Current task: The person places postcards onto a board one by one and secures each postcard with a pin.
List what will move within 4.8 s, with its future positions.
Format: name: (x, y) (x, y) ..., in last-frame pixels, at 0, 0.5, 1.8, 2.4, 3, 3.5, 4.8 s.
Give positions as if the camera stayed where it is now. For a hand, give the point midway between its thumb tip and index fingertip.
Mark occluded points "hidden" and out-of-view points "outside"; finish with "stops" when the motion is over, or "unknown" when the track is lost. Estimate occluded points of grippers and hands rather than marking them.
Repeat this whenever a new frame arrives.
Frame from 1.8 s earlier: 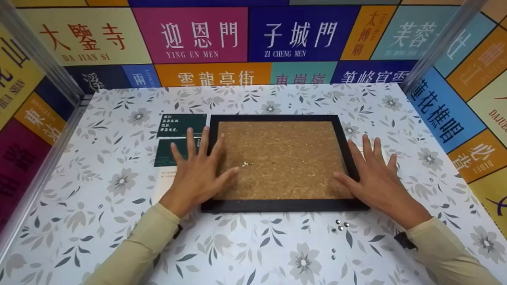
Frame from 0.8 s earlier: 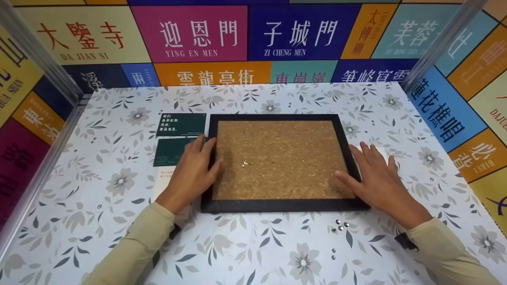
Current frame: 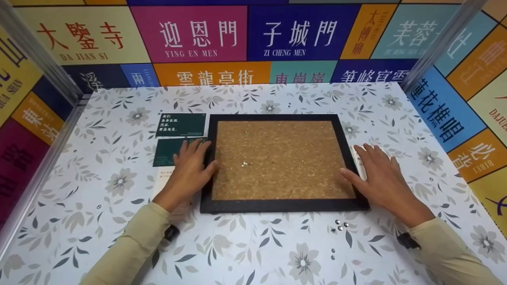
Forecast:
white postcard with black text: (371, 166) (371, 166) (374, 169) (378, 167) (379, 167) (378, 167) (382, 164)
right hand: (353, 154) (358, 154) (371, 155) (383, 151) (386, 152) (388, 154) (396, 143)

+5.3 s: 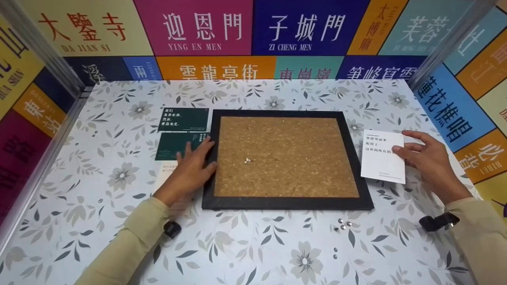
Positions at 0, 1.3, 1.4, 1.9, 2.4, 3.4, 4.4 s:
white postcard with black text: (383, 156) (354, 152) (352, 152) (342, 154) (333, 154) (328, 154) (316, 151)
right hand: (401, 137) (371, 133) (370, 133) (359, 134) (350, 134) (344, 134) (332, 131)

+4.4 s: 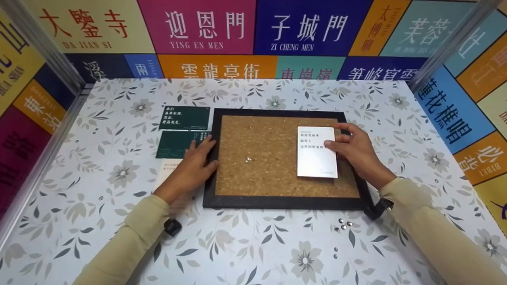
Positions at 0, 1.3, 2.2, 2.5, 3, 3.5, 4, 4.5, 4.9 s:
white postcard with black text: (317, 151) (307, 151) (299, 147) (296, 147) (292, 146) (286, 146) (283, 145) (281, 144) (279, 144)
right hand: (334, 131) (324, 130) (316, 127) (311, 126) (308, 126) (303, 126) (300, 125) (297, 124) (294, 124)

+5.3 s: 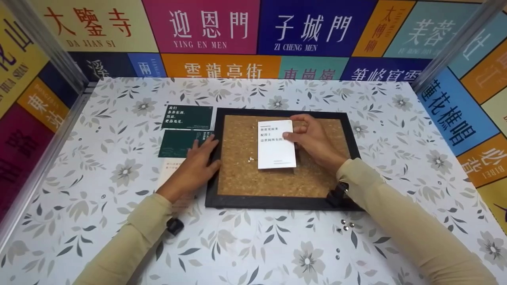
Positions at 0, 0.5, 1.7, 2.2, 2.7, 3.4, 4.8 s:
white postcard with black text: (276, 144) (270, 143) (258, 142) (254, 142) (249, 140) stops
right hand: (292, 124) (286, 123) (273, 121) (270, 121) (265, 119) (262, 119) (261, 126)

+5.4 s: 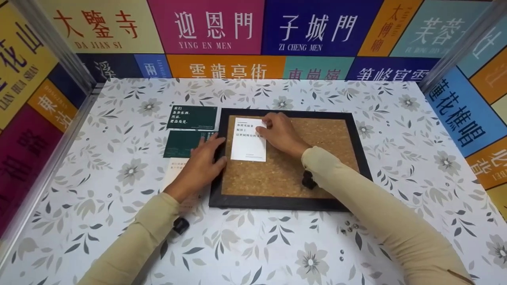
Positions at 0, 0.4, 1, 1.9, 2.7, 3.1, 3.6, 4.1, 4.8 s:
right hand: (265, 123) (271, 126) (304, 133) (335, 165) (340, 184) (342, 193) (343, 205) (343, 218) (343, 228)

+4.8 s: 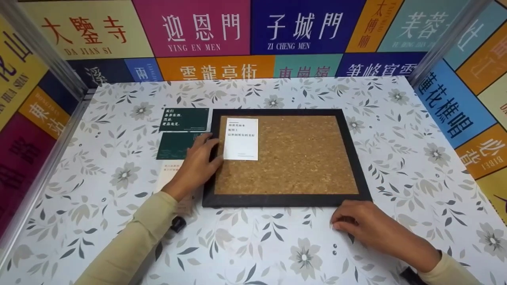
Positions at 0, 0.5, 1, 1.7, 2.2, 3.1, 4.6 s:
silver thumbtack: hidden hidden hidden hidden (325, 212) (316, 203) (306, 187)
left hand: (226, 145) (238, 144) stops
right hand: (335, 222) (334, 224) (335, 226) (335, 223) (329, 211) (321, 199) (311, 184)

